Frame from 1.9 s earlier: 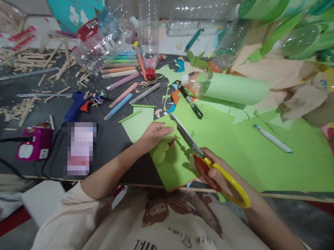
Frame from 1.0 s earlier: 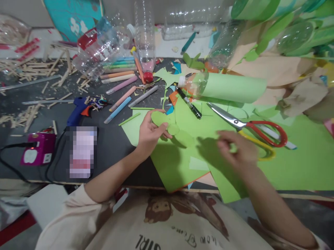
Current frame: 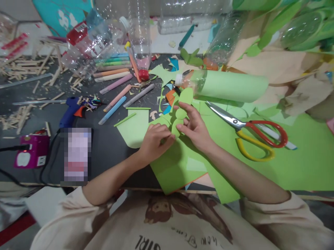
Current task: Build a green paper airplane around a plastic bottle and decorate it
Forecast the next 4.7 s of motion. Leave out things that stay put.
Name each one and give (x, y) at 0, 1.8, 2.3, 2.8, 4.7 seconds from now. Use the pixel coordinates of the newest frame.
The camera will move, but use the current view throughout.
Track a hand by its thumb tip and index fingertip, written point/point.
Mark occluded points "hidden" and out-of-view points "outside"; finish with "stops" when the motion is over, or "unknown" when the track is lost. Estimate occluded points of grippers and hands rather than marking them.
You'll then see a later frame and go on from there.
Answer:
blue hot glue gun: (75, 108) (74, 105) (53, 85) (136, 98) (147, 108)
left hand: (175, 133)/(165, 145) (88, 109)/(72, 115) (68, 91)/(56, 103) (141, 113)/(132, 100) (143, 118)/(140, 110)

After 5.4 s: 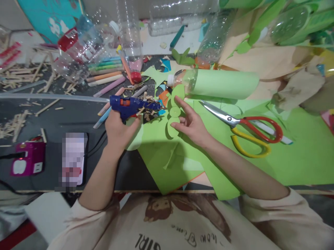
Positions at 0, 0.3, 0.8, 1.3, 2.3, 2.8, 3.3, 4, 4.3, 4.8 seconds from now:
blue hot glue gun: (130, 107) (138, 110) (139, 111) (138, 111) (135, 110) (139, 112) (139, 113) (135, 112) (135, 112) (108, 98)
left hand: (137, 116)/(133, 106) (140, 120)/(134, 113) (139, 121)/(134, 115) (137, 121)/(131, 116) (135, 121)/(130, 116) (137, 121)/(132, 117) (136, 122)/(132, 119) (133, 120)/(129, 120) (133, 120)/(129, 118) (120, 113)/(107, 98)
right hand: (169, 123)/(170, 95) (167, 125)/(169, 96) (168, 125)/(169, 96) (168, 125)/(169, 96) (166, 128)/(166, 98) (166, 128)/(164, 98) (166, 127)/(165, 97) (166, 127)/(166, 98) (165, 128)/(164, 100) (165, 128)/(164, 98)

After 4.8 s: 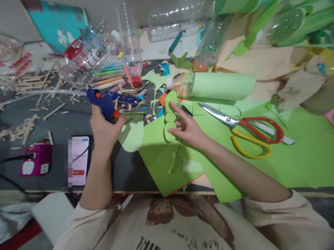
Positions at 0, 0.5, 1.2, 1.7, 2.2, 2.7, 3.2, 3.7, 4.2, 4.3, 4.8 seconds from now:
green paper propeller cutout: (170, 117) (170, 118) (170, 117) (169, 121) (161, 117) (158, 116) (161, 117) (160, 118) (159, 116) (158, 113) (156, 108)
blue hot glue gun: (110, 102) (64, 106) (69, 115) stops
plastic bottle wrapped in light green paper: (213, 85) (213, 85) (213, 85) (213, 85) (212, 85) (219, 111) (213, 112) (210, 113) (213, 110) (213, 108) (209, 108)
left hand: (121, 116)/(109, 102) (80, 112)/(66, 115) (168, 121)/(165, 104) (172, 131)/(170, 113) (161, 125)/(159, 108) (158, 125)/(157, 105) (159, 127)/(161, 107) (160, 128)/(164, 108) (159, 128)/(158, 106) (150, 124)/(155, 105) (151, 124)/(160, 105)
right hand: (165, 130)/(164, 100) (164, 130)/(162, 101) (165, 131)/(164, 101) (164, 135)/(163, 104) (195, 98)/(198, 71) (213, 121)/(202, 107) (206, 122)/(196, 107) (197, 124)/(185, 107) (202, 121)/(193, 106) (202, 119)/(195, 104) (200, 120)/(197, 102)

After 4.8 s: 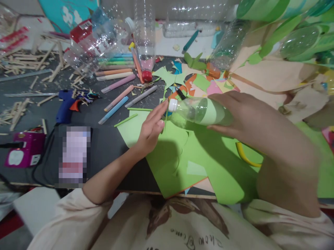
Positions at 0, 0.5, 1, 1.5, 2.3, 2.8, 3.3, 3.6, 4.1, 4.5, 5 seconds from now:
green paper propeller cutout: (168, 106) (162, 95) (157, 102) (157, 102) (157, 100) (157, 101) (157, 100) (158, 99) (159, 102) (154, 105) (152, 109)
plastic bottle wrapped in light green paper: (220, 112) (199, 127) (187, 133) (186, 132) (186, 132) (187, 132) (186, 131) (187, 131) (188, 134) (193, 137) (188, 136)
left hand: (162, 122)/(171, 103) (153, 113)/(161, 97) (141, 105)/(157, 97) (143, 106)/(157, 98) (160, 108)/(157, 102) (160, 107)/(153, 107) (159, 107)/(154, 107) (159, 109)/(157, 103) (160, 110)/(162, 106) (144, 95)/(157, 106) (155, 101)/(163, 113)
right hand: (210, 123)/(208, 104) (185, 132)/(195, 112) (177, 138)/(183, 122) (177, 138)/(183, 120) (178, 137)/(182, 121) (178, 137)/(184, 121) (179, 136)/(184, 122) (179, 137)/(183, 122) (180, 141)/(185, 127) (181, 146)/(186, 128) (177, 145)/(182, 126)

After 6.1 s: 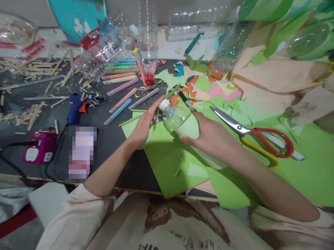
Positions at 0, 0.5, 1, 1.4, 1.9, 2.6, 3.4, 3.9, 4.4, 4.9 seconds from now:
green paper propeller cutout: (163, 101) (164, 102) (163, 103) (165, 102) (163, 104) (161, 105) (153, 103) (129, 98) (180, 181) (174, 196)
plastic bottle wrapped in light green paper: (193, 133) (192, 133) (191, 133) (191, 133) (191, 134) (192, 136) (192, 145) (190, 87) (187, 134) (172, 153)
left hand: (149, 107)/(166, 100) (158, 113)/(165, 95) (156, 116)/(166, 99) (162, 119)/(166, 97) (165, 118)/(166, 100) (159, 112)/(161, 106) (154, 105)/(155, 98) (132, 94)/(129, 84) (165, 131)/(171, 107) (172, 126)/(172, 115)
right hand: (181, 135)/(188, 121) (181, 136)/(188, 122) (181, 137)/(187, 124) (181, 137)/(187, 125) (182, 139)/(187, 128) (180, 141)/(186, 128) (179, 133)/(172, 131) (248, 73)/(214, 79) (196, 108)/(193, 103) (182, 117)/(178, 114)

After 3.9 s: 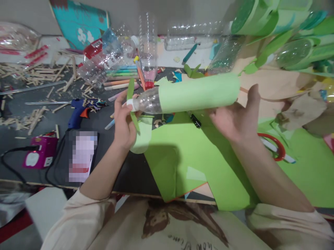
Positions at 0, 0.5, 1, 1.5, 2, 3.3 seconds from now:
green paper propeller cutout: (130, 105) (179, 185) (174, 199) (175, 201) (178, 210) (174, 166)
plastic bottle wrapped in light green paper: (188, 95) (186, 139) (172, 157) (172, 157) (174, 165) (167, 120)
black marker pen: (194, 119) (194, 119) (194, 119) (189, 104) (194, 108) (194, 108)
left hand: (134, 102)/(130, 91) (165, 137)/(170, 113) (172, 131)/(171, 120) (171, 130)/(171, 119) (162, 124)/(159, 127) (160, 117)/(156, 106)
right hand: (240, 84)/(211, 88) (194, 114)/(191, 109) (181, 123)/(177, 119) (188, 121)/(187, 112) (177, 133)/(177, 127) (172, 142)/(171, 125)

